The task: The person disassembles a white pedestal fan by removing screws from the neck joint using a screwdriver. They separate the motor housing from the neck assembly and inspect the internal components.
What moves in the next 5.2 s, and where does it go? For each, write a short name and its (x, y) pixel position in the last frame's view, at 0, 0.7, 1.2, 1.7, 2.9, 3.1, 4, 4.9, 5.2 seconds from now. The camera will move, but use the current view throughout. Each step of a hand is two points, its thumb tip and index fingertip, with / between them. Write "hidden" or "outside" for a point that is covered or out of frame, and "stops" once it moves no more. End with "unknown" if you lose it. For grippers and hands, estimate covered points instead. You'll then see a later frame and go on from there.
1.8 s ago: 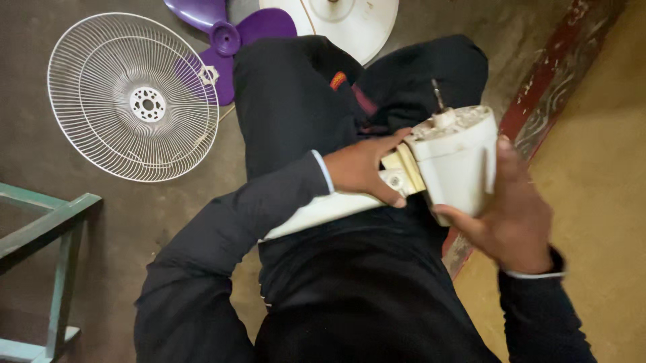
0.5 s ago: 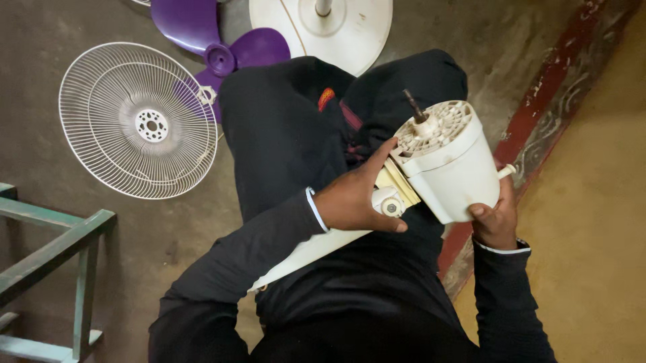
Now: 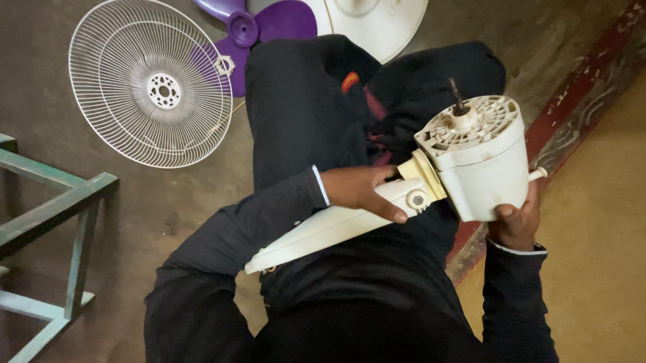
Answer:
white fan motor head with neck assembly: (434, 175) (442, 173) (437, 163) (428, 124) (405, 137) (398, 149) (411, 138) (423, 146) (424, 143)
left hand: (401, 219)/(407, 189) (417, 225)/(409, 198) (403, 191)/(413, 204) (380, 137)/(399, 170) (359, 223)/(374, 179) (354, 230)/(377, 177) (389, 214)/(385, 136) (391, 178)/(390, 120) (394, 171)/(388, 128)
right hand: (509, 208)/(512, 159) (519, 195)/(506, 152) (522, 190)/(503, 148) (540, 121)/(506, 113) (511, 137)/(519, 69) (505, 154)/(503, 88) (502, 137)/(498, 74) (503, 87)/(483, 52) (500, 80)/(476, 48)

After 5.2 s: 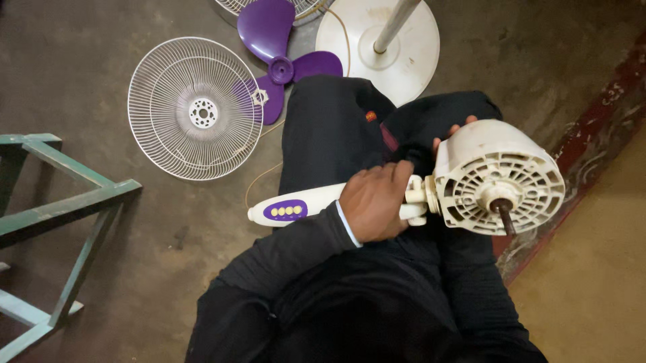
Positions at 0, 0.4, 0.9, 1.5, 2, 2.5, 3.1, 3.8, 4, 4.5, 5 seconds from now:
white fan motor head with neck assembly: (432, 195) (436, 194) (419, 203) (416, 187) (412, 182) (409, 177) (408, 171) (407, 169) (405, 169) (407, 163) (392, 131)
left hand: (404, 216)/(402, 177) (406, 214)/(417, 157) (395, 255)/(412, 203) (393, 230)/(400, 215) (394, 224)/(397, 216) (389, 211)/(397, 210) (385, 197)/(397, 204) (385, 197)/(396, 201) (389, 207)/(394, 201) (382, 218)/(399, 195) (374, 201)/(397, 154)
right hand: (503, 150)/(482, 121) (507, 152)/(481, 124) (523, 212)/(496, 175) (511, 221)/(490, 207) (513, 213)/(499, 198) (510, 210)/(503, 195) (503, 207)/(501, 192) (498, 206)/(504, 187) (495, 204)/(502, 184) (490, 198)/(500, 171) (432, 158)/(442, 115)

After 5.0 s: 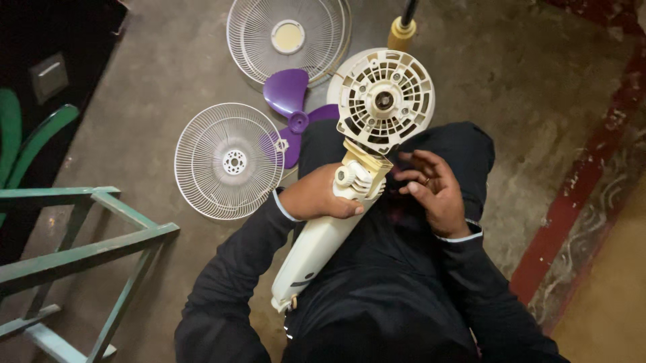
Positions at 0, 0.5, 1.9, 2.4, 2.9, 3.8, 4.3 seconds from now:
white fan motor head with neck assembly: (368, 159) (341, 113) outside outside outside outside outside
left hand: (360, 213)/(377, 178) (349, 175)/(351, 111) unknown
right hand: (412, 185)/(416, 153) (337, 214)/(342, 170) outside (396, 18)/outside (404, 52)/(406, 16) (405, 68)/(396, 32) (399, 58)/(399, 30)

